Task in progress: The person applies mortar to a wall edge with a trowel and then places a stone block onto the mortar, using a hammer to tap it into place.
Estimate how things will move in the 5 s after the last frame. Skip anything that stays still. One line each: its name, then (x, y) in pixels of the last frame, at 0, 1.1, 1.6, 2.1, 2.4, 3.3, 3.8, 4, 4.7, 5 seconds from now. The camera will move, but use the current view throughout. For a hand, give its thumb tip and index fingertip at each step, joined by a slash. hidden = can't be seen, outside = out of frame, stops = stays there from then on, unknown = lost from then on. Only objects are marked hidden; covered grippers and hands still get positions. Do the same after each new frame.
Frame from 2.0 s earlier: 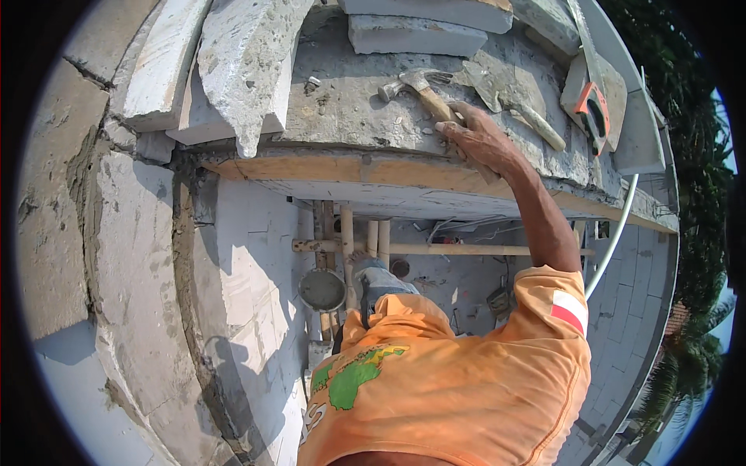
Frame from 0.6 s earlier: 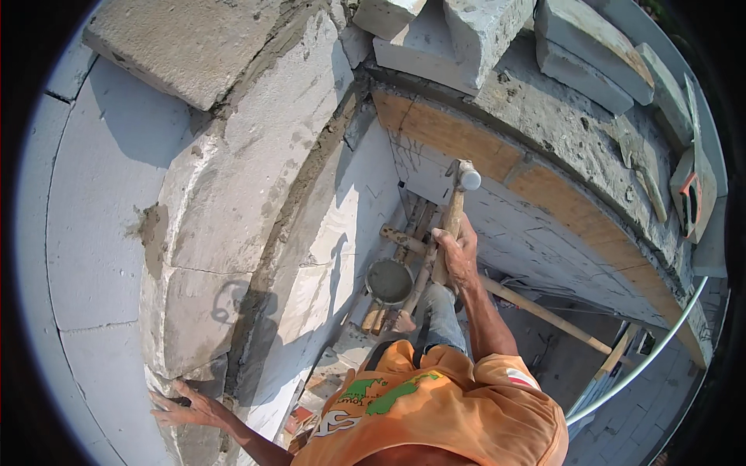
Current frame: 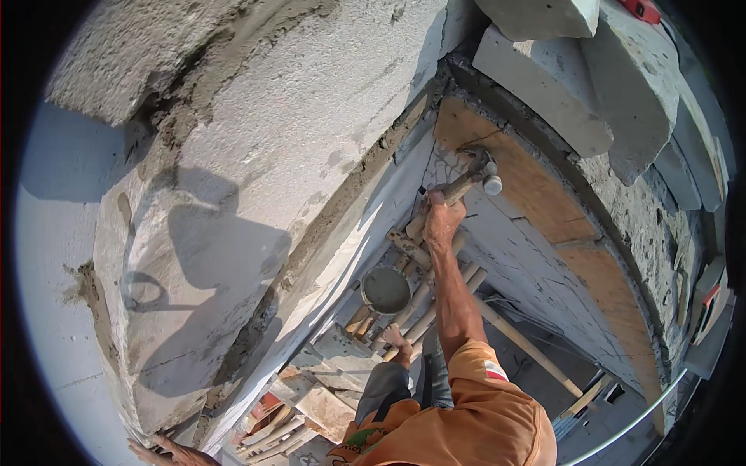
claw hammer with wooden handle: (462, 185) (436, 178) (429, 172) (422, 170) (424, 179) (340, 326) outside (194, 456) (211, 453) (210, 456)
right hand: (432, 188)/(433, 193) (413, 195)/(418, 206) (393, 193)/(397, 201) (387, 192)/(391, 201) (395, 206)/(402, 213) (342, 340)/(349, 325) (246, 465)/(231, 456) (236, 459)/(221, 446) (461, 158)/(450, 162) (460, 147)/(456, 145)

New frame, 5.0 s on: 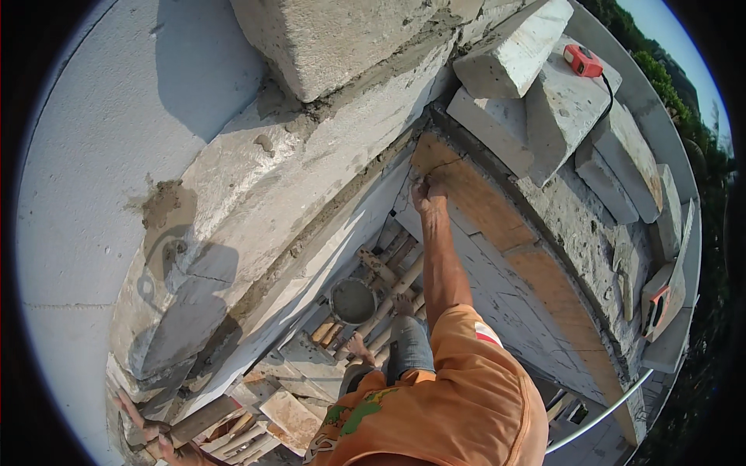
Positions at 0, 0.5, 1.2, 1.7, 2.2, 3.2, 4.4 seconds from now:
claw hammer with wooden handle: (189, 426) (190, 429) (185, 426) (181, 418) (185, 427) (176, 420) (149, 360)
small metal nail: hidden (420, 189) (422, 223) (434, 228) (475, 223) (305, 353) (171, 403)
left hand: (164, 446)/(157, 424) (164, 406)/(157, 389) (173, 428)/(164, 415) (169, 414)/(160, 403) (181, 431)/(170, 420) (172, 416)/(171, 408) (169, 412)/(160, 396)
right hand: (432, 174)/(429, 172) (424, 179)/(425, 178) (418, 217)/(413, 222) (431, 223)/(429, 223) (475, 229)/(475, 238) (305, 380)/(305, 372) (205, 392)/(178, 393)

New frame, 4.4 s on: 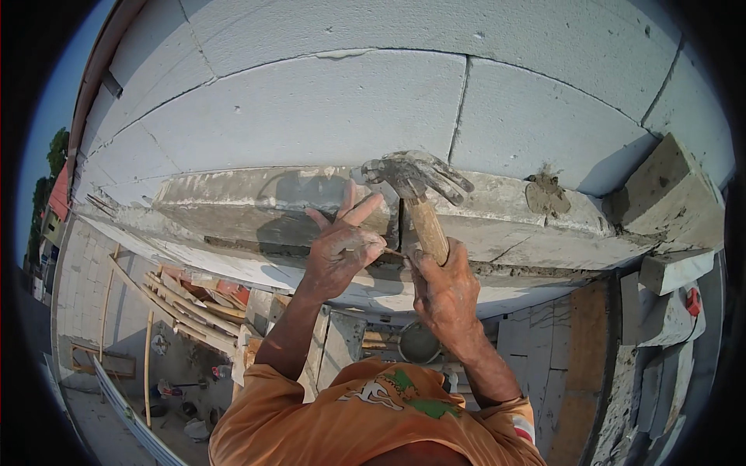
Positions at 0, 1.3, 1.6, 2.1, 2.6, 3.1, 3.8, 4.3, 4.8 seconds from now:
claw hammer with wooden handle: (423, 216) (405, 171) (369, 162) (370, 155) (344, 155) (327, 164) (352, 86) (397, 118) (396, 129)
small metal nail: (393, 252) (408, 211) (399, 210) (385, 214) (371, 218) hidden hidden (364, 170) (361, 178)
left hand: (381, 253)/(383, 237) (399, 225)/(400, 212) (400, 221)/(397, 211) (380, 214)/(359, 183) (389, 218)/(364, 178) (378, 199)/(375, 176) (375, 188)/(374, 181) (375, 191)/(375, 185) (373, 192)/(372, 187)
right hand: (422, 276)/(417, 254) (439, 220)/(438, 209) (427, 206)/(414, 193) (431, 190)/(423, 181) (410, 179)/(395, 171) (390, 179)/(376, 179) (428, 145)/(366, 76) (479, 163)/(413, 105) (473, 178)/(404, 119)

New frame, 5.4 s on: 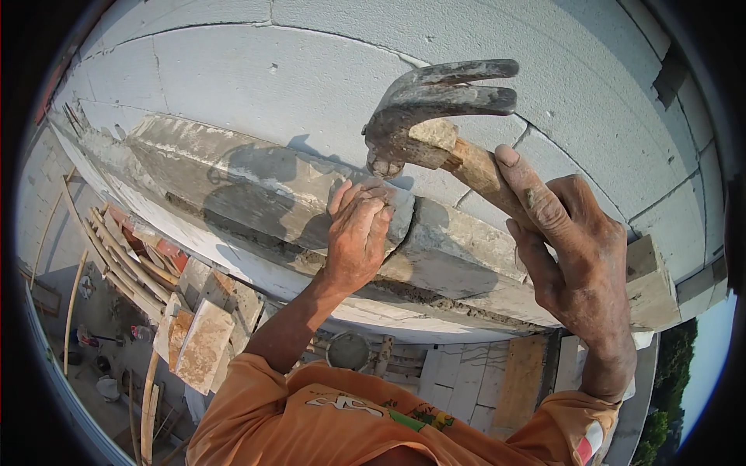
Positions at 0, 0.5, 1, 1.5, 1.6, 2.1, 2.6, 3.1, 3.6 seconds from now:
claw hammer with wooden handle: (476, 167) (469, 175) (440, 179) (441, 177) (463, 153) (476, 130) (443, 175) (469, 128) (448, 159)
right hand: (521, 230)/(501, 161) (511, 237)/(492, 172) (504, 230)/(472, 174) (504, 225)/(468, 175) (511, 216)/(482, 156) (517, 208)/(484, 141) (510, 223)/(468, 166) (513, 201)/(495, 130) (504, 215)/(478, 156)

